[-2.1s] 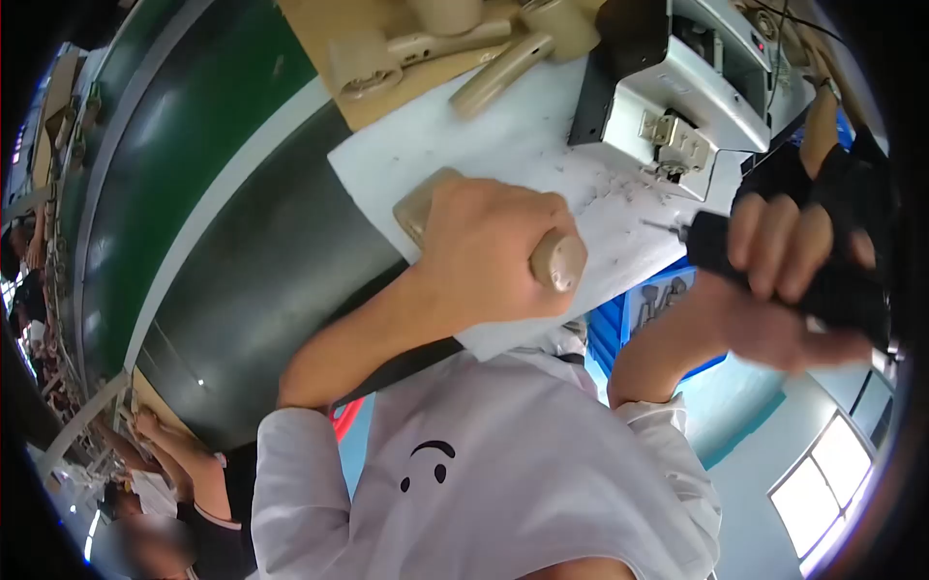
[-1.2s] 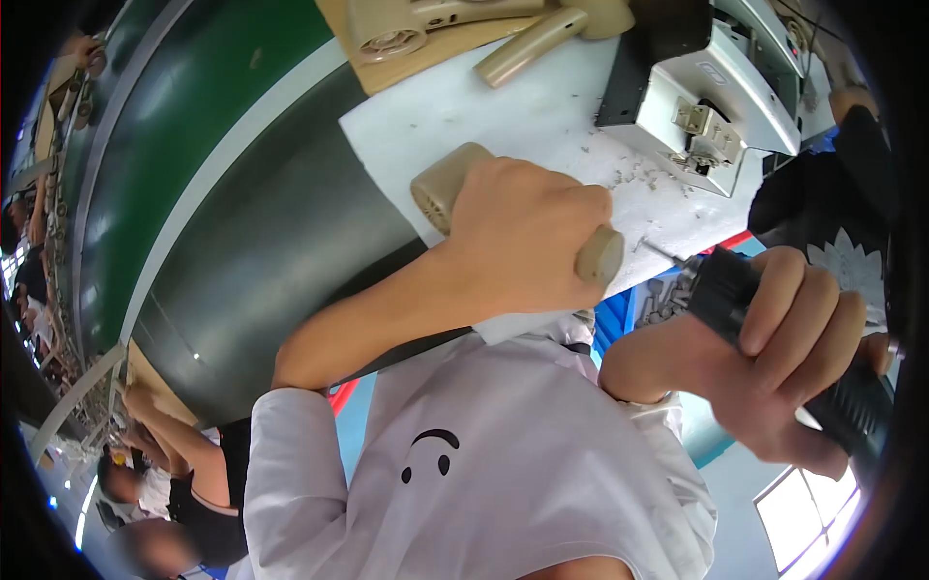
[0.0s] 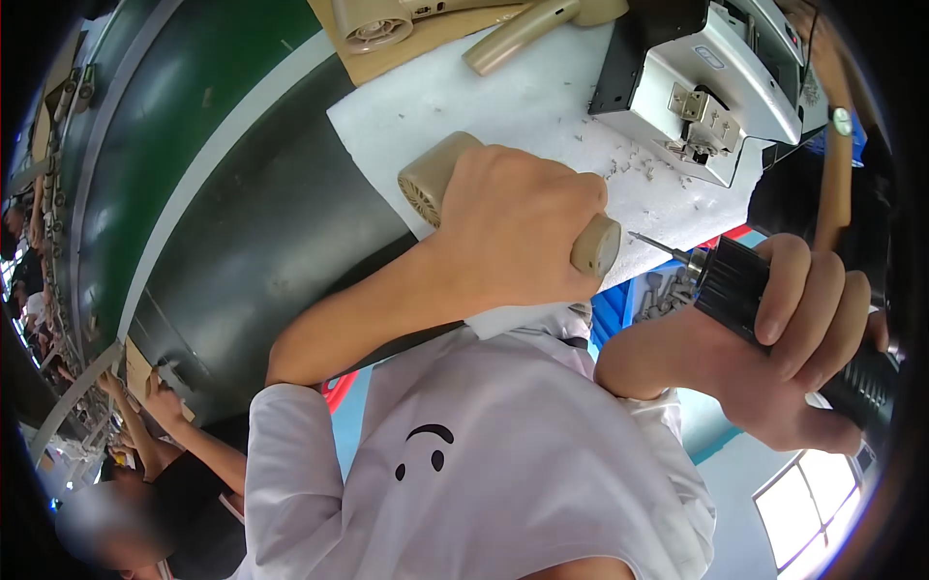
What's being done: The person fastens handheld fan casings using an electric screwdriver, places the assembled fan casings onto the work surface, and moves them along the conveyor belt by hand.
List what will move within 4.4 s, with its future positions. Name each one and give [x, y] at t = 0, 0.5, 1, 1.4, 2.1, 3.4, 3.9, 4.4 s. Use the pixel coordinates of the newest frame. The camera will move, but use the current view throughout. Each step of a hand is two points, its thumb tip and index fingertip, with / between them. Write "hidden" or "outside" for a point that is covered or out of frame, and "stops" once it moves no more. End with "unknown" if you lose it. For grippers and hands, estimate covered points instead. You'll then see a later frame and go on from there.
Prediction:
black electric screwdriver: [784, 326] [773, 344] [820, 221] [808, 171] [779, 347] [811, 194] [835, 252] [836, 200]
beige handheld fan casing: [505, 207] [500, 215] [511, 209] [520, 209] [508, 196] [195, 112] [173, 295] [173, 295]
left hand: [576, 230]/[574, 230] [580, 242]/[579, 236] [592, 220]/[562, 229] [593, 222]/[570, 228] [579, 221]/[572, 214] [238, 60]/[224, 75] [303, 75]/[299, 29] [372, 52]/[392, 4]
right hand: [843, 455]/[874, 348] [810, 494]/[853, 400] [873, 340]/[884, 216] [890, 237]/[822, 126] [828, 473]/[864, 354] [862, 290]/[863, 174] [864, 366]/[887, 239] [887, 225]/[845, 139]

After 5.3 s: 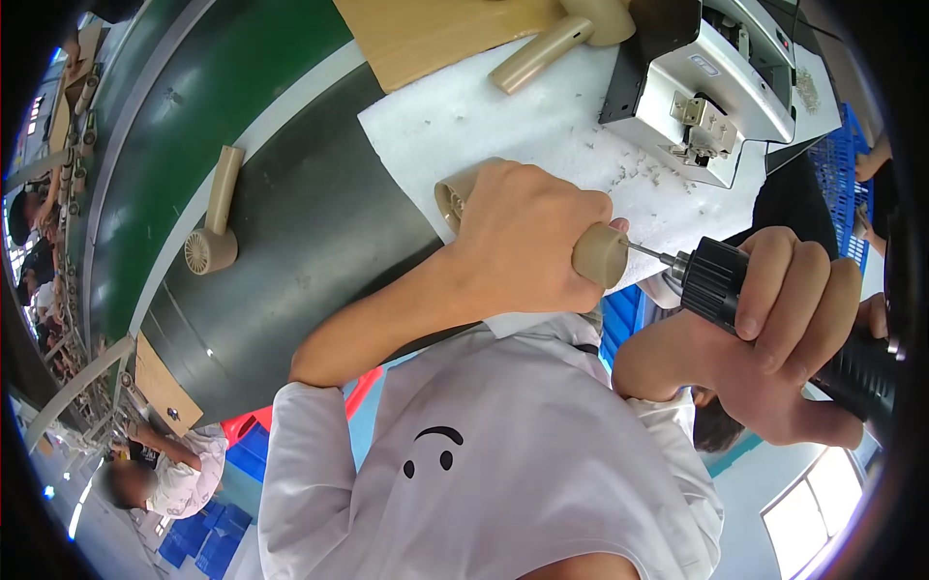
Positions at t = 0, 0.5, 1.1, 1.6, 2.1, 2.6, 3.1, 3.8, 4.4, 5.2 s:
black electric screwdriver: [777, 319] [801, 292] [792, 143] [780, 340] [763, 321] [856, 254] [830, 264] [796, 153] [749, 301] [736, 281]
beige handheld fan casing: [523, 225] [527, 224] [512, 215] [514, 218] [514, 221] [219, 248] [213, 255] stops
beige handheld fan casing: [572, 30] [572, 30] [572, 30] [572, 30] [572, 30] [572, 30] [572, 30] [467, 61] [489, 180] [499, 191]
left hand: [607, 232]/[565, 243] [601, 239]/[570, 242] [584, 217]/[544, 228] [580, 226]/[553, 235] [568, 251]/[562, 237] [239, 165]/[218, 145] [402, 95]/[371, 59] [504, 60]/[473, 11] [550, 180]/[520, 192] [556, 204]/[526, 211]
right hand: [827, 465]/[869, 339] [843, 430]/[871, 303] [859, 181]/[806, 93] [834, 460]/[864, 338] [822, 445]/[848, 316] [860, 301]/[833, 208] [847, 322]/[835, 225] [840, 208]/[797, 106] [815, 421]/[842, 304] [800, 439]/[827, 295]

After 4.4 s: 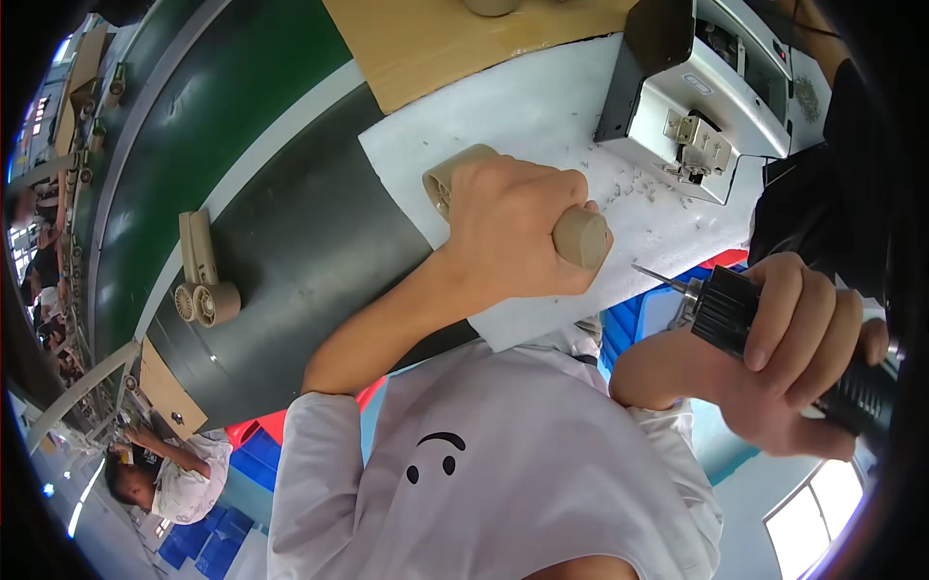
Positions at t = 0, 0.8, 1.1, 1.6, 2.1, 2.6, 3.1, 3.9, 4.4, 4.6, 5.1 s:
black electric screwdriver: [784, 348] [773, 328] [818, 214] [800, 173] [797, 173] [801, 309] [779, 301] [787, 188] [795, 285] [779, 341] [758, 328]
beige handheld fan casing: [511, 206] [515, 221] [529, 221] [528, 217] [528, 218] [531, 224] [532, 226] [519, 232] [530, 226] stops
left hand: [581, 212]/[551, 226] [586, 236]/[557, 245] [599, 239]/[570, 240] [595, 229]/[569, 237] [597, 234]/[568, 238] [594, 239]/[569, 244] [600, 246]/[573, 245] [581, 259]/[565, 245] [591, 241]/[566, 244] [594, 242]/[567, 243] [601, 240]/[574, 237]
right hand: [833, 460]/[868, 354] [818, 476]/[858, 350] [872, 318]/[863, 199] [869, 220]/[817, 124] [865, 220]/[814, 123] [851, 435]/[871, 307] [840, 435]/[861, 309] [853, 273]/[822, 151] [864, 376]/[858, 267] [829, 447]/[850, 344] [810, 456]/[843, 328]

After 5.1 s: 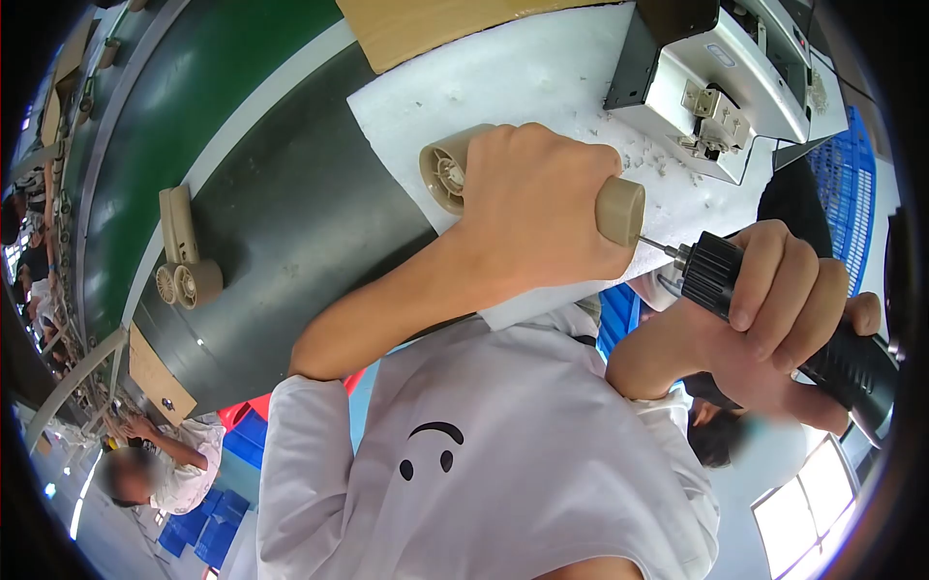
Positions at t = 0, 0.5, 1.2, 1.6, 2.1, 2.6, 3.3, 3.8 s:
black electric screwdriver: [777, 316] [852, 267] [824, 150] [818, 229] [816, 297] [812, 277] [818, 197] [793, 297]
beige handheld fan casing: [530, 188] [194, 121] [239, 199] stops
beige handheld fan casing: hidden outside outside [417, 71] [509, 179] stops
left hand: [605, 208]/[576, 205] [253, 55]/[226, 77] outside [501, 34]/[443, 37] [599, 205]/[576, 205] [597, 221]/[580, 218] [596, 199]/[565, 208] [588, 215]/[582, 222]

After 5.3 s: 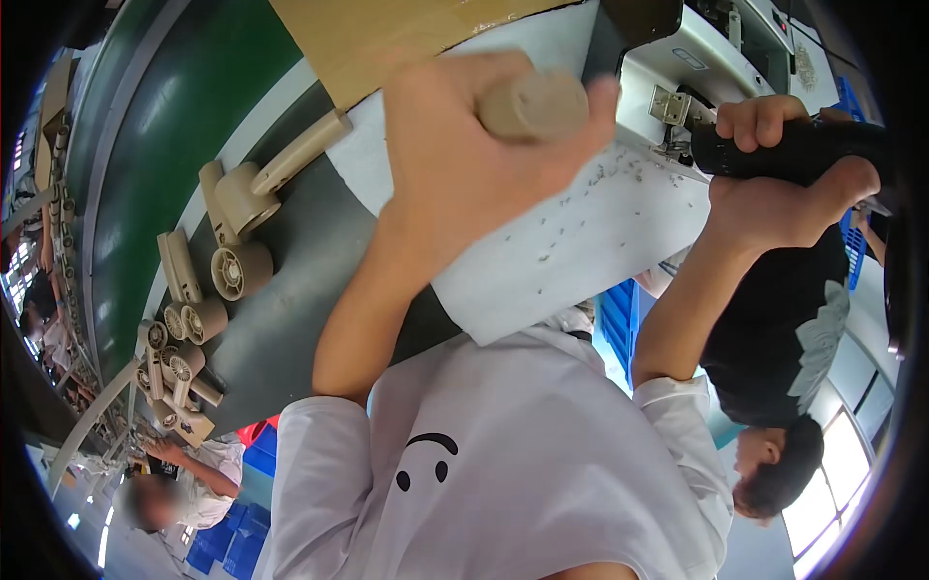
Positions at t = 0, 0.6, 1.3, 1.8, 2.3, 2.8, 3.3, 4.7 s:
black electric screwdriver: [787, 152] [820, 358] [845, 206] [816, 136] [815, 308] [812, 291] [820, 271] [814, 296]
beige handheld fan casing: [515, 113] [499, 200] [493, 202] [496, 198] [498, 201] [502, 201] [496, 200] [512, 198]
left hand: [586, 88]/[522, 114] [598, 204]/[548, 225] [591, 213]/[546, 231] [580, 206]/[538, 225] [585, 209]/[540, 227] [586, 209]/[553, 220] [577, 210]/[543, 225] [597, 208]/[552, 225]

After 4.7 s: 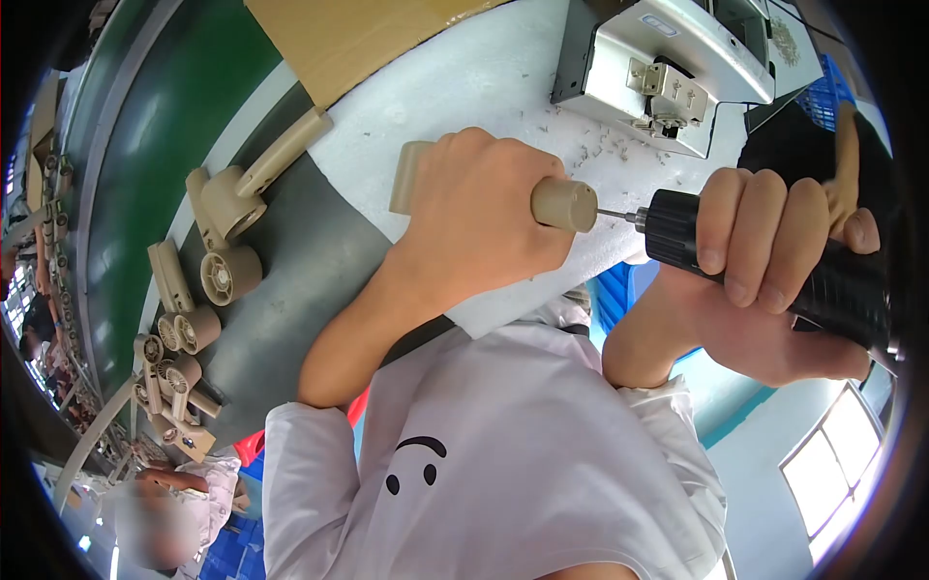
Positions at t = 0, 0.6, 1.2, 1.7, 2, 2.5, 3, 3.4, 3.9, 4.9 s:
black electric screwdriver: [762, 261] [855, 227] [832, 217] [826, 223] [824, 217] [818, 219] [818, 216] [806, 215] [800, 237] [804, 237]
beige handheld fan casing: [164, 310] [164, 310] [164, 310] [164, 310] [164, 310] [164, 310] [150, 302] [135, 320] stops
beige handheld fan casing: [187, 309] [187, 309] [187, 309] [187, 309] [187, 309] [187, 309] [163, 323] [154, 304] stops
beige handheld fan casing: [221, 251] [221, 251] [221, 251] [221, 251] [221, 251] [209, 273] [202, 329] [191, 328] stops
beige handheld fan casing: [253, 183] [253, 183] [253, 183] [253, 183] [253, 183] [231, 198] [227, 245] [221, 252] stops
beige handheld fan casing: [486, 190] [467, 185] [457, 199] [371, 175] [280, 149] [257, 233] [240, 281] [262, 317] stops
left hand: [565, 194]/[524, 212] [551, 174]/[496, 219] [540, 180]/[505, 214] [387, 74]/[401, 118] [265, 70]/[214, 67] [276, 143]/[212, 118] [212, 213]/[154, 186] [657, 338]/[713, 290] [718, 377]/[742, 360] unknown
right hand: [836, 413]/[864, 249] [857, 283]/[837, 144] [835, 259]/[800, 137] [828, 250]/[804, 139] [823, 243]/[806, 140] [814, 239]/[796, 147] [816, 239]/[796, 144] [803, 230]/[785, 147] [789, 242]/[791, 173] [801, 254]/[805, 176]

